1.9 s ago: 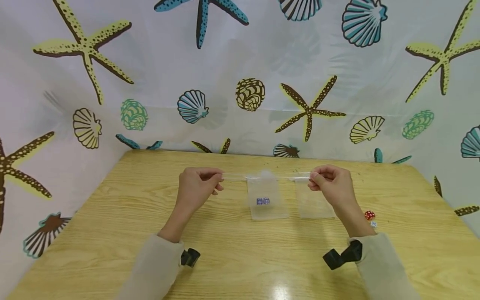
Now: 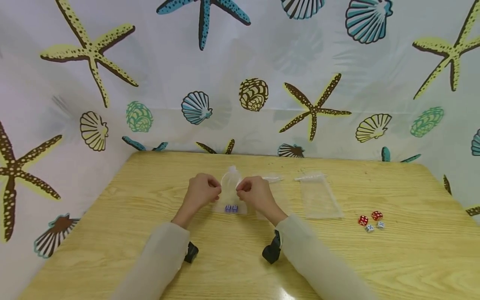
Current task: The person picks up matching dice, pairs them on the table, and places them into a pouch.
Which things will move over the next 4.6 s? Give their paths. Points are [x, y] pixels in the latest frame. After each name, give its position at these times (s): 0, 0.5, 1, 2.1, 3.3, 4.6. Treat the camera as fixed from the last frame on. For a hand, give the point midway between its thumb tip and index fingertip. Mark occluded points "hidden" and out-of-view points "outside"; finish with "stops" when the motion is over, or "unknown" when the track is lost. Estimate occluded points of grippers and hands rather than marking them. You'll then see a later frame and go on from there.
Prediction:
white die with blue pips: [369, 228] [369, 228] [369, 228] [369, 228] [359, 226] [280, 247]
left hand: [211, 184] [213, 187] [227, 178] [250, 208] [253, 202] [253, 203]
right hand: [225, 187] [223, 192] [259, 193] [342, 210] [332, 220] [264, 239]

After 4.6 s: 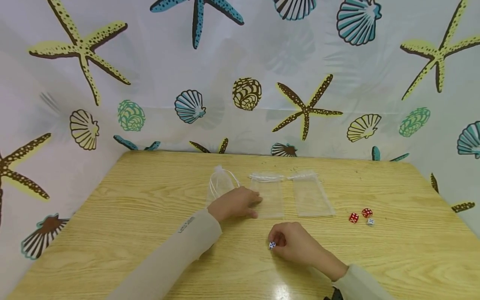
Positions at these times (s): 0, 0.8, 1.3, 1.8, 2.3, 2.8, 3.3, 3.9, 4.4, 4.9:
sheer white drawstring pouch: [268, 196] [268, 196] [268, 196] [268, 196] [268, 196] [268, 196] [268, 196] [268, 196] [269, 196] [270, 205]
white die with blue pips: [370, 222] [370, 222] [370, 221] [370, 220] [370, 219] [356, 218] [311, 230] [284, 243] stops
right hand: [256, 237] [286, 224] [328, 215] [336, 212] [344, 212] [330, 212] [289, 223] [267, 234] [269, 229] [271, 213]

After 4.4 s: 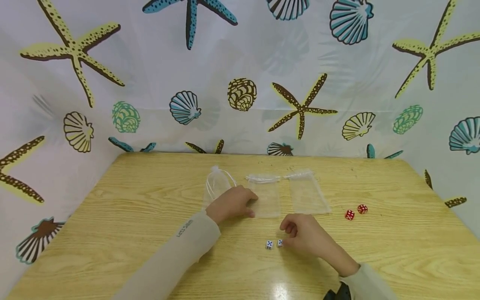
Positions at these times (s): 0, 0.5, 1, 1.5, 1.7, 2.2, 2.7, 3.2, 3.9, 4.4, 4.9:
sheer white drawstring pouch: [265, 196] [266, 204] [266, 197] [273, 200] [275, 201] [277, 200] [271, 204] [271, 200] [273, 190] stops
left hand: [243, 201] [236, 202] [242, 195] [244, 203] [248, 203] [240, 177] [243, 181] [246, 183] [255, 187] [249, 183] [247, 184]
right hand: [266, 228] [267, 212] [268, 186] [267, 180] [270, 182] [272, 180] [265, 179] [267, 182] [265, 184] [261, 186] [265, 192]

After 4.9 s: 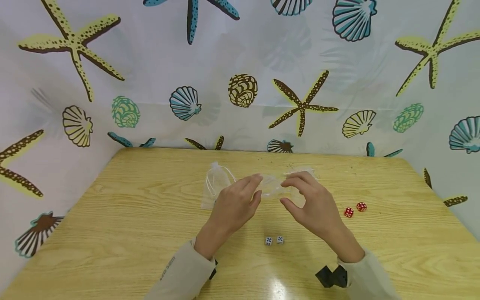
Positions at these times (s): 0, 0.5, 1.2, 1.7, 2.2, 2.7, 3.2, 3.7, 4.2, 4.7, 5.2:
white die with blue pips: [280, 239] [280, 239] [280, 240] [282, 232] [287, 201] [273, 188] [272, 193] hidden hidden hidden hidden
right hand: [265, 189] [264, 217] [265, 231] [266, 224] [268, 198] [256, 186] [255, 188] [258, 187] [258, 188] [266, 201] [257, 220]

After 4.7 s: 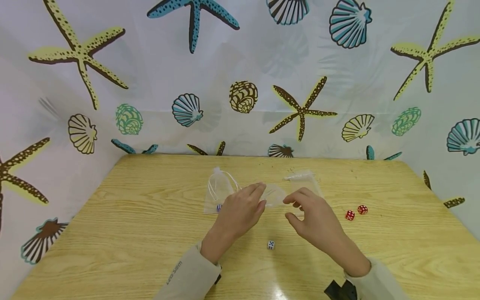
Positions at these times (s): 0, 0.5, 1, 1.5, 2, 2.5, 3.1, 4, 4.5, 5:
white die with blue pips: [271, 245] [271, 245] [271, 245] [271, 246] [279, 225] [278, 199] [274, 197] hidden hidden hidden
right hand: [268, 204] [259, 224] [255, 234] [257, 237] [262, 219] [262, 197] [258, 194] [262, 193] [265, 193] [271, 194]

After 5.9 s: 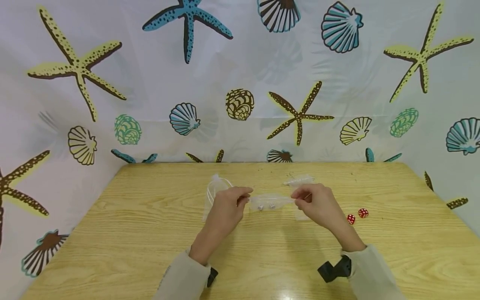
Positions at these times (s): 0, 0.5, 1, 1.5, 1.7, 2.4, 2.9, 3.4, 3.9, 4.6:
sheer white drawstring pouch: [269, 203] [263, 198] [258, 201] [259, 193] [259, 192] [253, 193] stops
white die with blue pips: [261, 208] [260, 207] [261, 217] [259, 221] [259, 220] [260, 219] [260, 219] hidden hidden hidden
white die with blue pips: [271, 206] [271, 205] [272, 214] [271, 219] [272, 219] [273, 218] [273, 218] hidden hidden hidden
left hand: [237, 190] [223, 187] [218, 183] [220, 173] [221, 172] [235, 177] [262, 181] [286, 197] [282, 207] [281, 209]
right hand: [277, 195] [289, 189] [293, 187] [287, 179] [283, 178] [284, 188] [307, 200] [329, 214] [334, 216] [326, 217]

